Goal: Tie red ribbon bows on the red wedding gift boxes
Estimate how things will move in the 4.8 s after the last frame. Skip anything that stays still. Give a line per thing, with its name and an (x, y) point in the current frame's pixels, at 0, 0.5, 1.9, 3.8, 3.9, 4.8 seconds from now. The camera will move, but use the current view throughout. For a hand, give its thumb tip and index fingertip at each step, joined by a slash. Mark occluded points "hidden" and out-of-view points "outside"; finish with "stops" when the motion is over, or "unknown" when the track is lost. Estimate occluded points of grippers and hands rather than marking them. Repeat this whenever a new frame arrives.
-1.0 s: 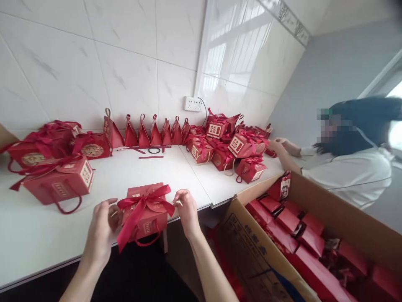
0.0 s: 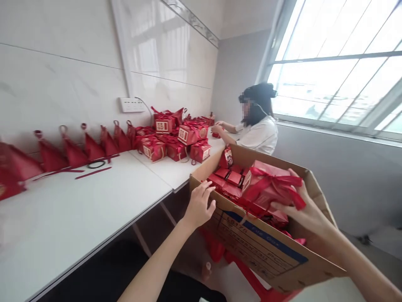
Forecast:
red gift box with ribbon bow and cord handle: (208, 200) (263, 185) (212, 189) hidden hidden hidden
red gift box with ribbon bow and cream label: outside outside outside outside outside (83, 193)
left hand: (211, 200)/(214, 189) (229, 205)/(223, 197) (227, 201)/(226, 198) (115, 179)/(107, 161) (59, 188)/(37, 171) (83, 199)/(52, 181)

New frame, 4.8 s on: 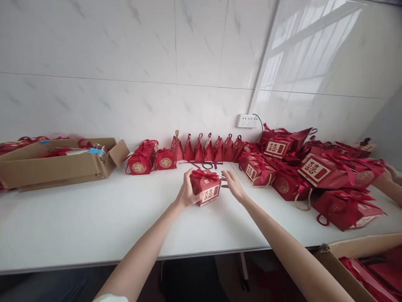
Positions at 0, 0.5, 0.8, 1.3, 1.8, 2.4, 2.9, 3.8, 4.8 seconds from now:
red gift box with ribbon bow and cream label: (205, 187) (213, 197) (212, 197) (210, 203) (219, 203) (220, 207) (220, 209) (226, 219) (226, 227)
left hand: (205, 192)/(194, 169) (200, 181)/(195, 190) (201, 184)/(196, 189) (204, 182)/(202, 186) (202, 184)/(197, 189) (207, 184)/(203, 189) (207, 182)/(208, 176) (227, 215)/(219, 200) (215, 209)/(203, 218)
right hand: (224, 171)/(219, 173) (222, 174)/(219, 184) (220, 178)/(224, 189) (217, 179)/(221, 184) (224, 177)/(225, 181) (221, 179)/(224, 183) (229, 171)/(227, 175) (253, 195)/(249, 196) (235, 189)/(233, 197)

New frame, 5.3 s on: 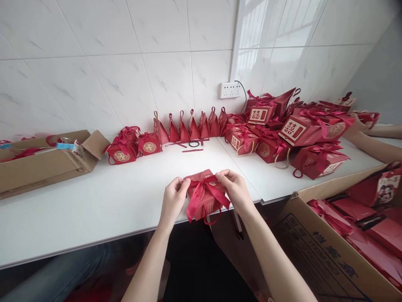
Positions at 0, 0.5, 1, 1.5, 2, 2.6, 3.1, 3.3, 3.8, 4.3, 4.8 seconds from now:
left hand: (190, 178)/(183, 192) (190, 180)/(184, 192) (197, 179)/(204, 181) (205, 179)/(207, 183) (207, 182)/(209, 185) (207, 183)/(207, 184) (182, 175)/(182, 188) (193, 179)/(182, 194) (192, 180)/(185, 194) (191, 176)/(184, 191) (191, 174)/(187, 188)
right hand: (217, 172)/(219, 179) (221, 174)/(223, 173) (196, 206)/(188, 203) (200, 208)/(193, 210) (219, 206)/(220, 190) (224, 218)/(218, 218) (207, 164)/(223, 176) (212, 170)/(222, 181) (220, 174)/(224, 186) (198, 192)/(193, 184) (205, 195)/(197, 190)

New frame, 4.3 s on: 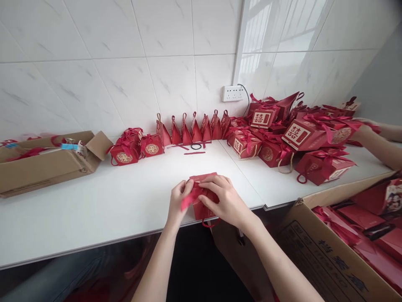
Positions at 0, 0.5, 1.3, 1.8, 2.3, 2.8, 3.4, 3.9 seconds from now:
red gift box with ribbon bow and cream label: (205, 198) (205, 198) (207, 196) (207, 197) (206, 196) (205, 196) outside outside
left hand: (193, 179)/(186, 194) (193, 177)/(189, 191) (202, 180)/(191, 182) (189, 177)/(188, 188) (192, 179)/(186, 194) (193, 191)/(192, 189) (303, 224)/(307, 216) (354, 264)/(338, 241)
right hand: (200, 196)/(195, 187) (207, 199)/(199, 193) (216, 184)/(221, 188) (225, 182)/(223, 184) (222, 176)/(224, 188) (214, 213)/(216, 174) outside unknown

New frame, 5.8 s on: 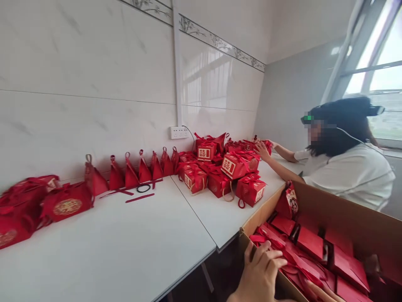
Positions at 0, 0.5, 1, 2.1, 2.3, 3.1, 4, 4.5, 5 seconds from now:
red hexagonal gift box with gold emblem and ribbon: (13, 228) (13, 228) outside (97, 200) (119, 197) (138, 213) (129, 216) (133, 220) (132, 219)
left hand: outside/(285, 264) (155, 253)/(160, 232) outside (103, 216)/(56, 213) (128, 215)/(88, 207) (111, 210)/(114, 204) (105, 211)/(108, 213) (107, 217)/(103, 226) (108, 218)/(104, 227)

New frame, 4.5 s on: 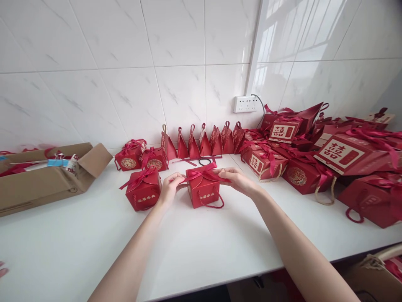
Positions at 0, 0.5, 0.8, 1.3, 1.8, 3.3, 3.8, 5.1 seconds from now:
left hand: (185, 178)/(182, 184) (187, 179)/(184, 186) (182, 180)/(181, 192) (191, 173)/(186, 184) (186, 173)/(184, 183) (195, 180)/(205, 177) (191, 174)/(184, 185) unknown
right hand: (217, 174)/(217, 179) (219, 177)/(215, 182) (221, 172)/(220, 180) (211, 167)/(210, 174) (214, 169)/(212, 177) (208, 168)/(213, 180) (208, 172)/(212, 180) (213, 174)/(217, 179)

